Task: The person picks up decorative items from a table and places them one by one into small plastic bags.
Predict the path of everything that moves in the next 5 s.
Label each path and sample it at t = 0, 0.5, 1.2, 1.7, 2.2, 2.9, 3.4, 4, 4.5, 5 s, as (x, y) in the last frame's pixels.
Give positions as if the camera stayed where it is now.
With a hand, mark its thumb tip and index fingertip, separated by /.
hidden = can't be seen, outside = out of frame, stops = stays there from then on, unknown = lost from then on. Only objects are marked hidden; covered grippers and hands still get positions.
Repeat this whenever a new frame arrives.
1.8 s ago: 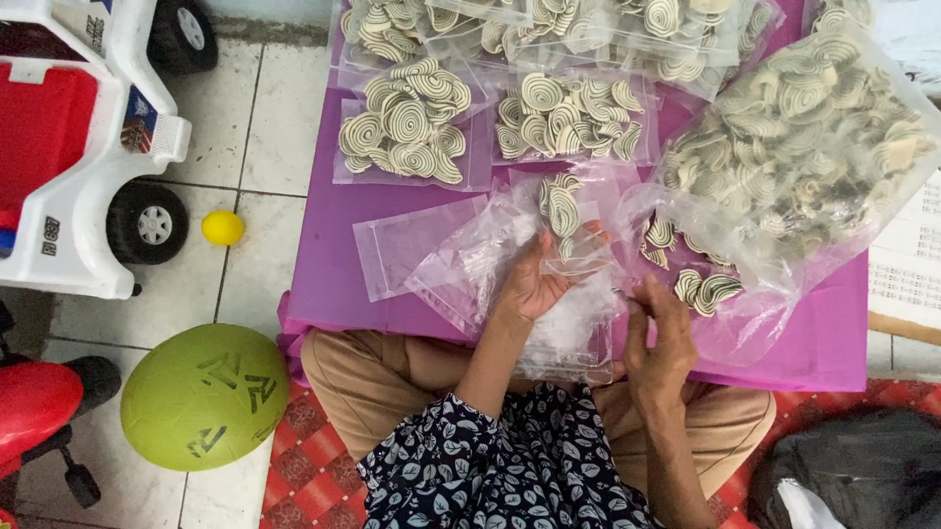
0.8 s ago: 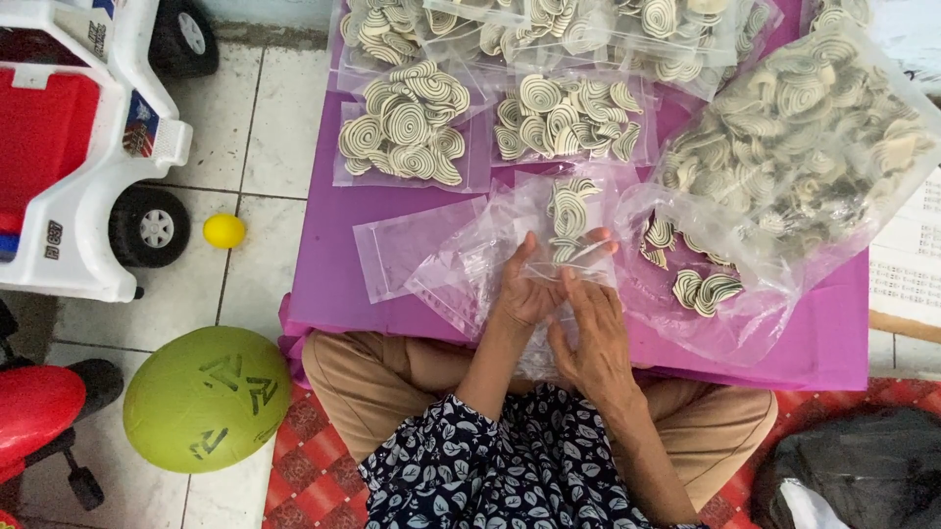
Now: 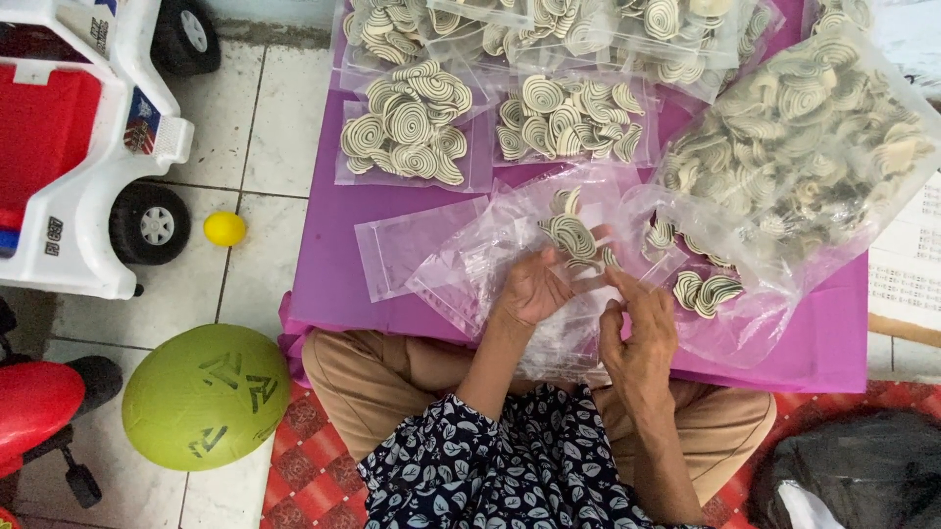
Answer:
small clear zip bag with a few spiral crackers: (578, 242) (574, 252) (567, 247) (560, 264) (568, 250) (575, 262) (577, 255) (589, 246) stops
left hand: (554, 245)/(587, 226) (554, 237)/(571, 205) (589, 267)/(599, 226) (563, 313)/(570, 209) (558, 262)/(571, 202) (566, 275)/(584, 217) (564, 267)/(587, 217) (569, 243)/(596, 206) (573, 252)/(594, 209) (574, 250)/(594, 209)
right hand: (616, 304)/(607, 272) (626, 308)/(606, 283) (594, 311)/(613, 242) (587, 324)/(586, 264) (665, 306)/(663, 283) (655, 256)/(657, 242) (680, 280)/(672, 269) (667, 289)/(664, 258) (662, 272)/(662, 247) (659, 278)/(661, 252)

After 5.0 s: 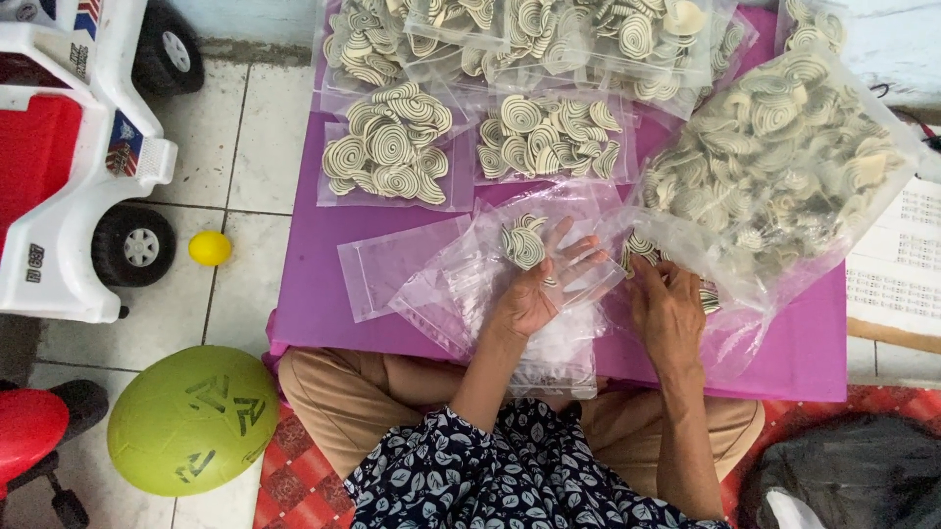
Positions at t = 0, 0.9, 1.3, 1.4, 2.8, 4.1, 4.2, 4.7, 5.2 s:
small striped cracker fragment: hidden hidden hidden (644, 264) (606, 293) (569, 267) stops
small striped cracker fragment: hidden hidden hidden hidden (632, 263) (632, 263) (632, 263) (636, 261) (629, 299)
right hand: (635, 286)/(636, 262) (645, 281)/(647, 276) (632, 284)/(646, 268) (628, 280)/(644, 266) (609, 306)/(612, 303) (656, 287)/(646, 275) (637, 275)/(640, 268) (635, 268)/(642, 263) (633, 313)/(637, 304)

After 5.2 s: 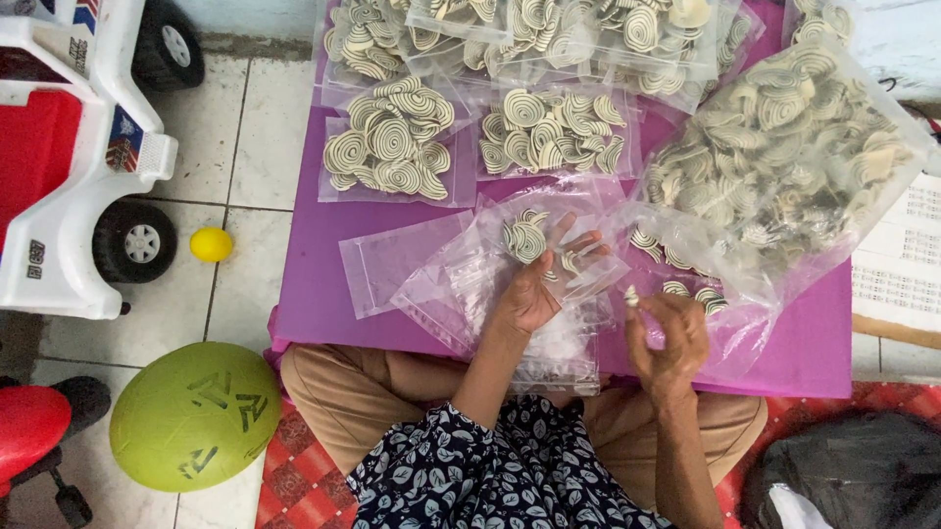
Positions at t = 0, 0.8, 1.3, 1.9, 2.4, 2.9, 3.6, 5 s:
small striped cracker fragment: (631, 295) (603, 292) (582, 263) (565, 256) (565, 260) (566, 260) (565, 258) hidden
narrow striped cracker piece: (676, 259) (676, 259) (676, 259) (676, 259) (676, 259) (671, 255) (632, 302) (563, 252)
right hand: (634, 309)/(638, 301) (608, 296)/(611, 287) (582, 337)/(580, 291) (584, 324)/(583, 302) (647, 318)/(628, 298) (652, 260)/(664, 259) (642, 308)/(633, 294) (572, 312)/(591, 317)

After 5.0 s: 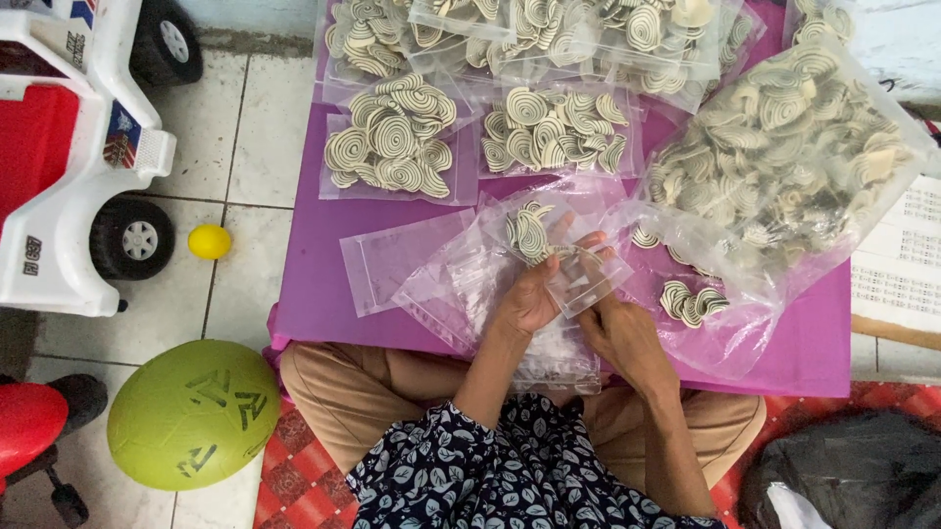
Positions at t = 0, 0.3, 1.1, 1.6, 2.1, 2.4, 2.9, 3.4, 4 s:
left hand: (555, 255)/(580, 220) (556, 253)/(574, 216) (552, 251)/(570, 217) (549, 248)/(590, 243) (560, 261)/(599, 240) (549, 255)/(576, 226) (551, 252)/(583, 235) (554, 251)/(582, 239) (555, 252)/(575, 248)
right hand: (575, 313)/(594, 317) (585, 318)/(592, 314) (532, 319)/(554, 268) (560, 294)/(557, 271) (534, 324)/(553, 275) (635, 327)/(616, 310) (642, 240)/(665, 264) (643, 240)/(667, 250) (636, 301)/(643, 257)

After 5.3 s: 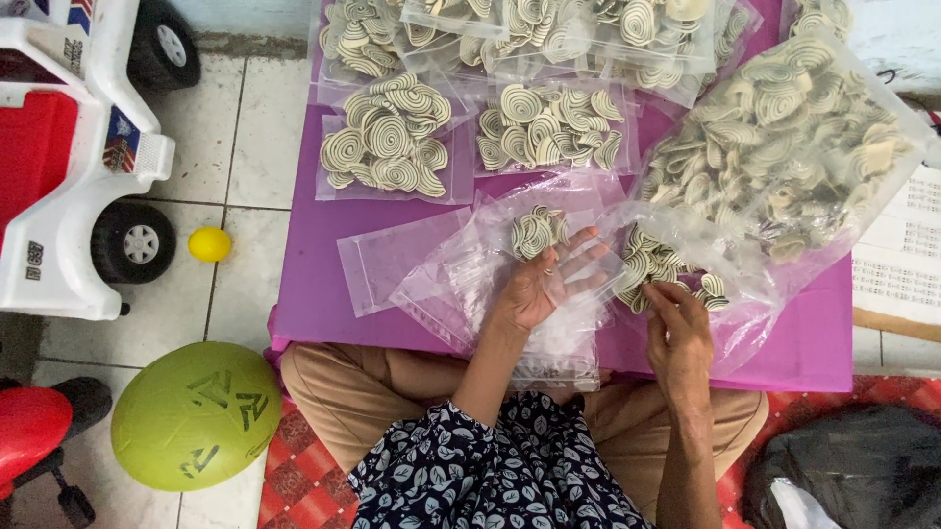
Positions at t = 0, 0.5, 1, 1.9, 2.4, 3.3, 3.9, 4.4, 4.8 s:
curved spiral cracker: hidden (664, 275) (662, 280) (607, 301) (580, 267) (553, 238) (572, 250) (551, 232) (551, 233)
left hand: (551, 249)/(565, 250) (552, 249)/(578, 231) (551, 249)/(578, 236) (552, 250)/(584, 235) (554, 246)/(581, 222) (568, 260)/(595, 240) (567, 257)/(594, 238) (565, 243)/(587, 241) (566, 243)/(584, 239)
right hand: (654, 313)/(643, 288) (629, 288)/(650, 280) (666, 296)/(672, 293) (636, 318)/(629, 310) (629, 331)/(621, 314) (536, 330)/(561, 266) (539, 347)/(552, 283) (528, 314)/(561, 251) (545, 312)/(555, 262)

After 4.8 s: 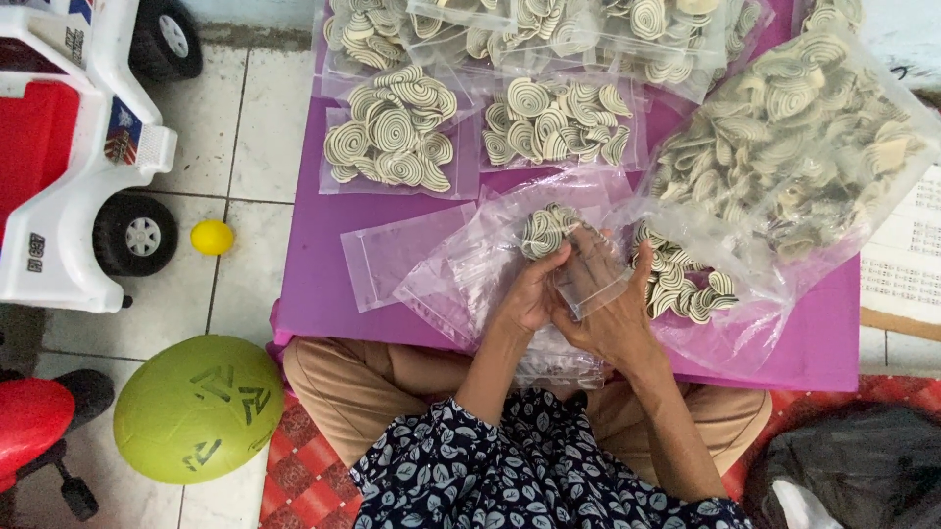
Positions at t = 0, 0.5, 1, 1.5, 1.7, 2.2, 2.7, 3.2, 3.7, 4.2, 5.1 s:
round spiral cracker: hidden hidden hidden hidden hidden (639, 291) (639, 291) (661, 282) (635, 311) (629, 297) (591, 258)
right hand: (547, 308)/(558, 259) (571, 317)/(575, 260) (571, 323)/(568, 275) (563, 303)/(566, 241) (565, 301)/(573, 255) (674, 289)/(663, 276) (624, 309)/(638, 284) (673, 288)/(675, 267) (649, 311)/(667, 296) (647, 294)/(670, 294) (596, 334)/(594, 291)

